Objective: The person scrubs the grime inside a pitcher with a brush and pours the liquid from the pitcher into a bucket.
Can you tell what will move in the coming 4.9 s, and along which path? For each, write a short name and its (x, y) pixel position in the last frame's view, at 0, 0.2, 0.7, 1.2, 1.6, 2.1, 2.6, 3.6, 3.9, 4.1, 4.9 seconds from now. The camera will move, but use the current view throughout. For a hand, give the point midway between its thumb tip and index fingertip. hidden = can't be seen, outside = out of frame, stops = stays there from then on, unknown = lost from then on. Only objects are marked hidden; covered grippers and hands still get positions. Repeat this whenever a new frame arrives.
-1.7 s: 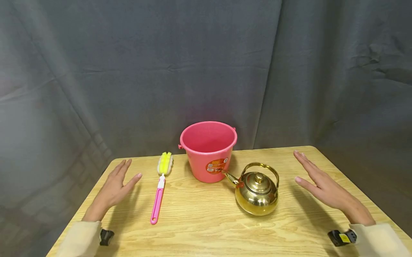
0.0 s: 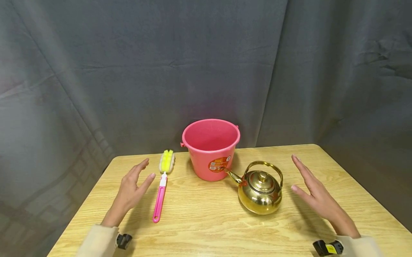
left hand: (151, 169) (153, 169) (160, 171) (165, 173) (171, 175) (180, 179) (190, 181) (202, 179) (206, 178) (207, 178) (218, 182)
right hand: (298, 175) (295, 177) (291, 180) (286, 182) (283, 186) stops

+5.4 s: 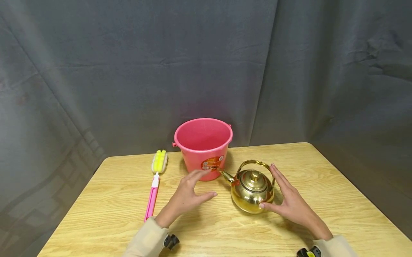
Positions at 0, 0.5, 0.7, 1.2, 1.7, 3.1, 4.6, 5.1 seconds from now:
left hand: (217, 184) (221, 185) (222, 186) (225, 188) (228, 186) (238, 186) (251, 183) (254, 181)

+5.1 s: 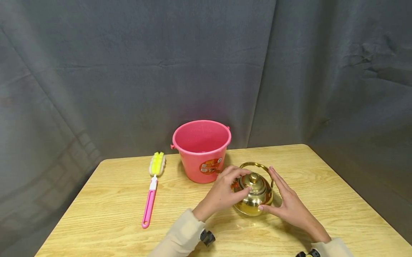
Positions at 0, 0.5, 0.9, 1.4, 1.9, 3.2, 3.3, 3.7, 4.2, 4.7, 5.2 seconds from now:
left hand: (253, 183) (254, 182) (256, 180) (259, 179) (263, 179) (261, 182) (261, 182) (261, 182) (261, 181) (261, 178) (259, 177)

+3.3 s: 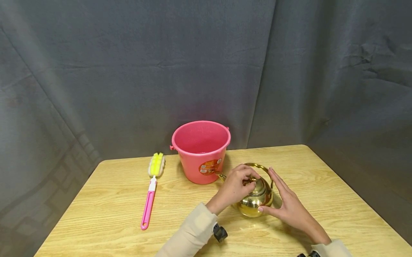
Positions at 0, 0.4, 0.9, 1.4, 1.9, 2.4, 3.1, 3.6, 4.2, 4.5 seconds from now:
gold teapot lid: (253, 184) (253, 185) (253, 184) (253, 181) (253, 181) (252, 183) (249, 180) (248, 179) (241, 177) (238, 178)
left hand: (260, 183) (260, 183) (261, 182) (260, 179) (259, 177) (258, 179) (253, 177) (252, 176) (244, 174) (241, 174)

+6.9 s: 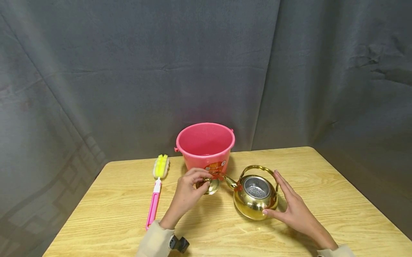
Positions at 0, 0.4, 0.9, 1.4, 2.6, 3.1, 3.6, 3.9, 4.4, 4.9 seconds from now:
gold teapot lid: (210, 185) (202, 185) (194, 188) (188, 189) (184, 197) (183, 198) (184, 199) stops
left hand: (212, 182) (205, 182) (195, 184) (190, 186) (186, 196) (185, 197) stops

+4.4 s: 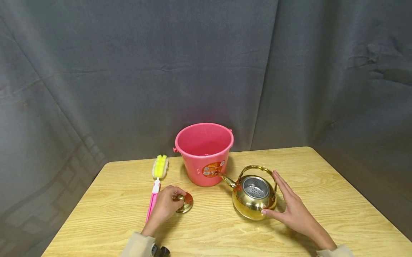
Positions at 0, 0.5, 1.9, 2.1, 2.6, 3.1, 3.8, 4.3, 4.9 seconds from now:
left hand: (185, 201) (185, 200) (196, 189) (202, 190) (211, 193) (215, 192) (224, 189) (230, 191) (238, 193)

